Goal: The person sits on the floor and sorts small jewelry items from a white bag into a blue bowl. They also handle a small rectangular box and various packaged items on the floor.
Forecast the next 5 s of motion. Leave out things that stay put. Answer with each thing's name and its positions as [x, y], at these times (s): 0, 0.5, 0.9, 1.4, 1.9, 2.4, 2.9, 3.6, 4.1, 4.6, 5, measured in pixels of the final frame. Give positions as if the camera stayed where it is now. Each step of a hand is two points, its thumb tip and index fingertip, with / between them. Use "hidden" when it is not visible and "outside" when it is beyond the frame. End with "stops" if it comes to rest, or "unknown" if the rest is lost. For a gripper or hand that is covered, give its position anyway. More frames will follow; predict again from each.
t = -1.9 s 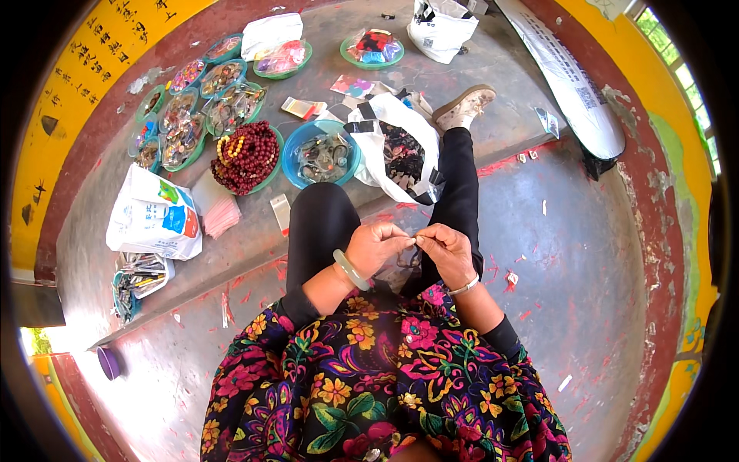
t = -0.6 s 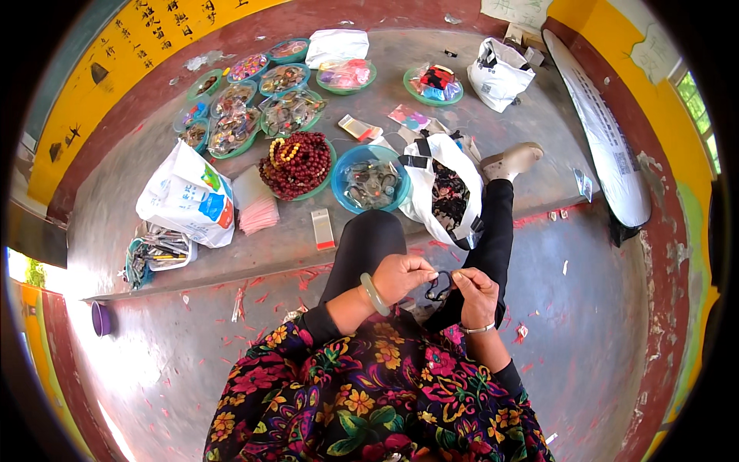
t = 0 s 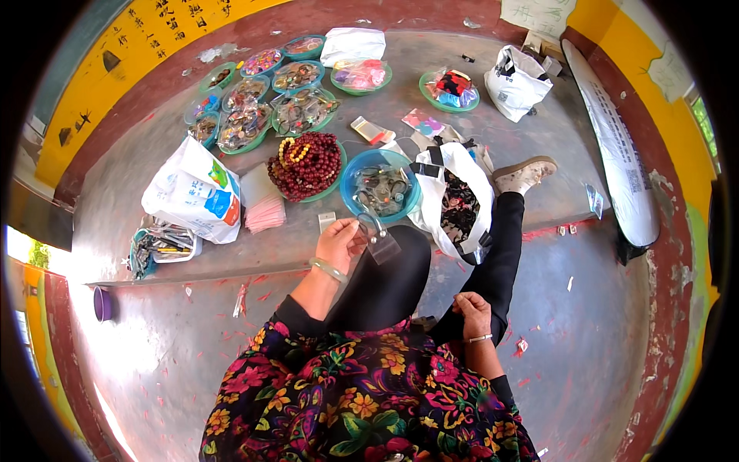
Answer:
left hand: [355, 221]/[358, 223] [440, 220]/[441, 216] [544, 423]/[554, 399] [521, 412]/[527, 410] [530, 408]/[539, 400] [535, 381]/[537, 372] [531, 414]/[536, 408] [538, 417]/[545, 408] [533, 382]/[541, 376] [530, 417]/[536, 412] [523, 442]/[522, 441]
right hand: [461, 296]/[457, 298] [455, 290]/[455, 294] [503, 251]/[506, 255] [503, 257]/[506, 257] stops

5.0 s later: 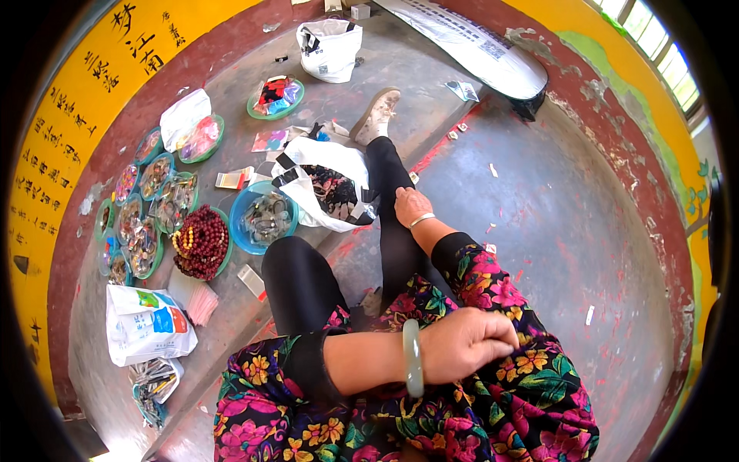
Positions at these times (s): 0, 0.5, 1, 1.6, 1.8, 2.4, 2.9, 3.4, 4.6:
stack of clear bags with red strip: [252, 282] [252, 282] [252, 282] [252, 282] [252, 282] [252, 282] [252, 282] [250, 280] [338, 270]
left hand: [507, 346]/[510, 344] [509, 310]/[504, 300] [512, 307]/[504, 289] [509, 342]/[510, 342] [504, 357]/[509, 354] [304, 294]/[312, 295] [262, 288]/[258, 295] [262, 281]/[248, 286] [350, 270]/[353, 260]
right hand: [399, 198]/[403, 198] [399, 198]/[401, 198] [400, 198]/[402, 197] [402, 198]/[402, 197] [402, 197]/[402, 196] [376, 269]/[375, 267] [365, 270]/[366, 275] [366, 272]/[367, 276] [355, 250]/[362, 252]

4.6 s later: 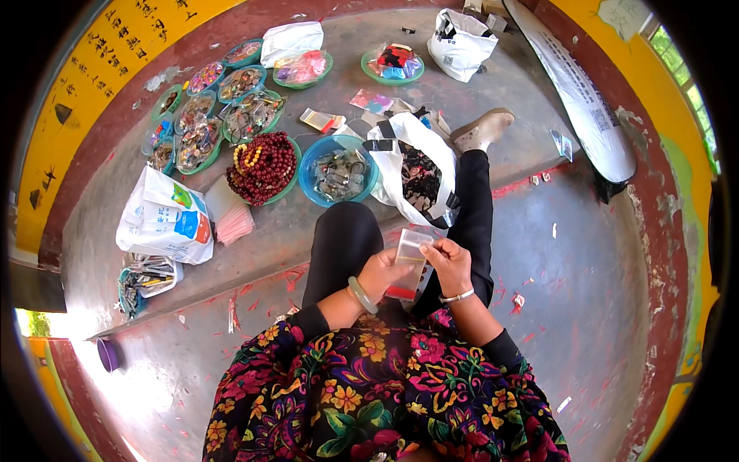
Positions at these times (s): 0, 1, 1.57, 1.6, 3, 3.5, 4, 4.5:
stack of clear bags with red strip: [409, 263] [406, 266] [410, 274] [410, 274] [291, 225] stops
single clear bag with red strip: hidden [419, 243] [424, 246] [426, 246] [421, 234] [409, 229] [416, 250] [417, 252]
left hand: [411, 265]/[417, 257] [415, 270]/[420, 263] [417, 284]/[421, 272] [415, 283]/[420, 270] [307, 205]/[312, 201] [408, 233]/[411, 235] [421, 256]/[419, 262] [417, 253]/[420, 255]
right hand: [424, 248]/[428, 253] [421, 255]/[424, 252] [440, 241]/[442, 242] [441, 239]/[444, 241] [441, 242]/[443, 245] [431, 250]/[430, 246] [431, 262]/[427, 261] [430, 263]/[429, 261]

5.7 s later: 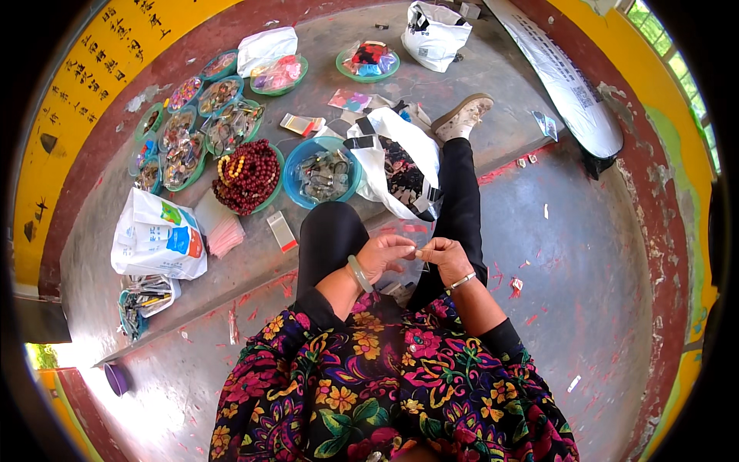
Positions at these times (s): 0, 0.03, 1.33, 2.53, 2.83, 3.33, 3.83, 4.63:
single clear bag with red strip: [408, 245] [408, 245] [411, 263] [404, 254] [406, 244] [399, 281] [399, 279] [414, 263]
left hand: [408, 244]/[413, 246] [407, 243]/[413, 246] [407, 259]/[412, 259] [406, 243]/[409, 250] [406, 249]/[407, 256] [406, 267]/[401, 262] [399, 266]/[400, 259] [415, 268]/[423, 259]
right hand: [419, 253]/[423, 253] [418, 253]/[423, 254] [426, 259]/[428, 258] [425, 251]/[422, 252] [431, 246]/[429, 241] [407, 272]/[401, 261] [410, 279]/[407, 275] [421, 256]/[418, 263]

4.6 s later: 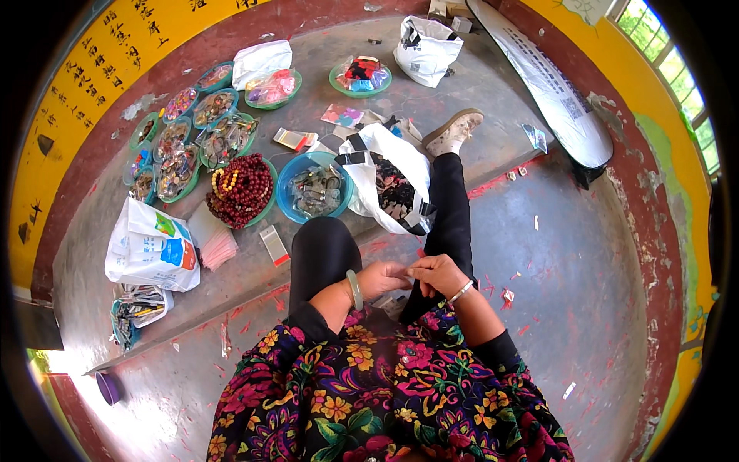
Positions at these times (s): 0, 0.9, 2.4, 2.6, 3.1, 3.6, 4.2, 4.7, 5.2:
single clear bag with red strip: [405, 277] [405, 281] [377, 252] [378, 254] [390, 262] stops
black hair tie: hidden hidden hidden hidden hidden hidden hidden [402, 188] [417, 205]
left hand: [406, 281]/[414, 272] [404, 285]/[412, 284] [389, 259]/[390, 257] [386, 260]/[390, 257] [391, 263]/[396, 260] [394, 264]/[402, 262] stops
right hand: [412, 270]/[409, 276] [415, 279]/[411, 277] [399, 265]/[391, 252] [400, 263]/[391, 250] [402, 206]/[398, 200] [403, 203]/[401, 196] [394, 196]/[390, 190] [404, 186]/[401, 180] [428, 200]/[426, 195]

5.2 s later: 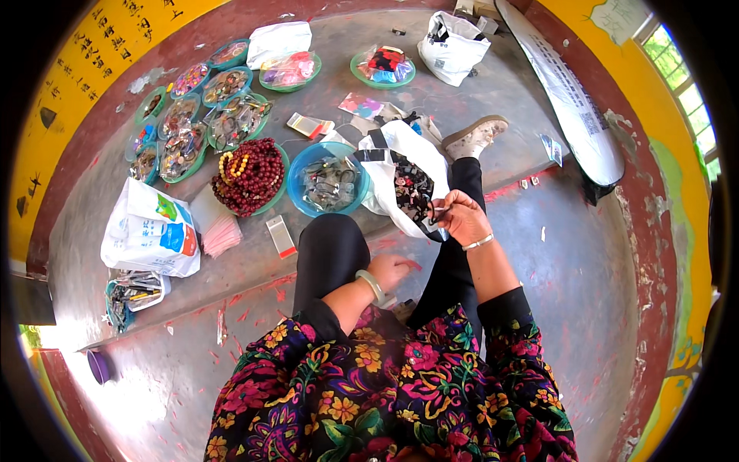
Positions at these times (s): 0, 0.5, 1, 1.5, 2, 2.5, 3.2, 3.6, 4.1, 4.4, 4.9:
single clear bag with red strip: [408, 266] [409, 265] [406, 260] [406, 261] [404, 257] [408, 260] [410, 267] [411, 274] stops
black hair tie: [438, 213] [442, 261] [433, 260] [431, 261] [428, 260] [433, 263] [428, 266] [428, 272] [425, 279] [425, 281] [429, 271]
left hand: [408, 267]/[416, 267] [414, 272]/[424, 271] [407, 265]/[417, 262] [406, 266]/[417, 261] [404, 263]/[416, 259] [406, 267]/[417, 265] [410, 274]/[420, 271] [411, 278]/[420, 277] [411, 282]/[419, 283] [411, 283]/[420, 282] [409, 276]/[417, 278]
right hand: [450, 208]/[449, 203] [466, 257]/[462, 258] [453, 259]/[452, 256] [449, 258]/[446, 248] [426, 274]/[424, 248] [434, 277]/[433, 247] [436, 267]/[426, 262] [437, 270]/[429, 267] [432, 274]/[428, 275] [430, 276]/[428, 277] [437, 268]/[436, 266]

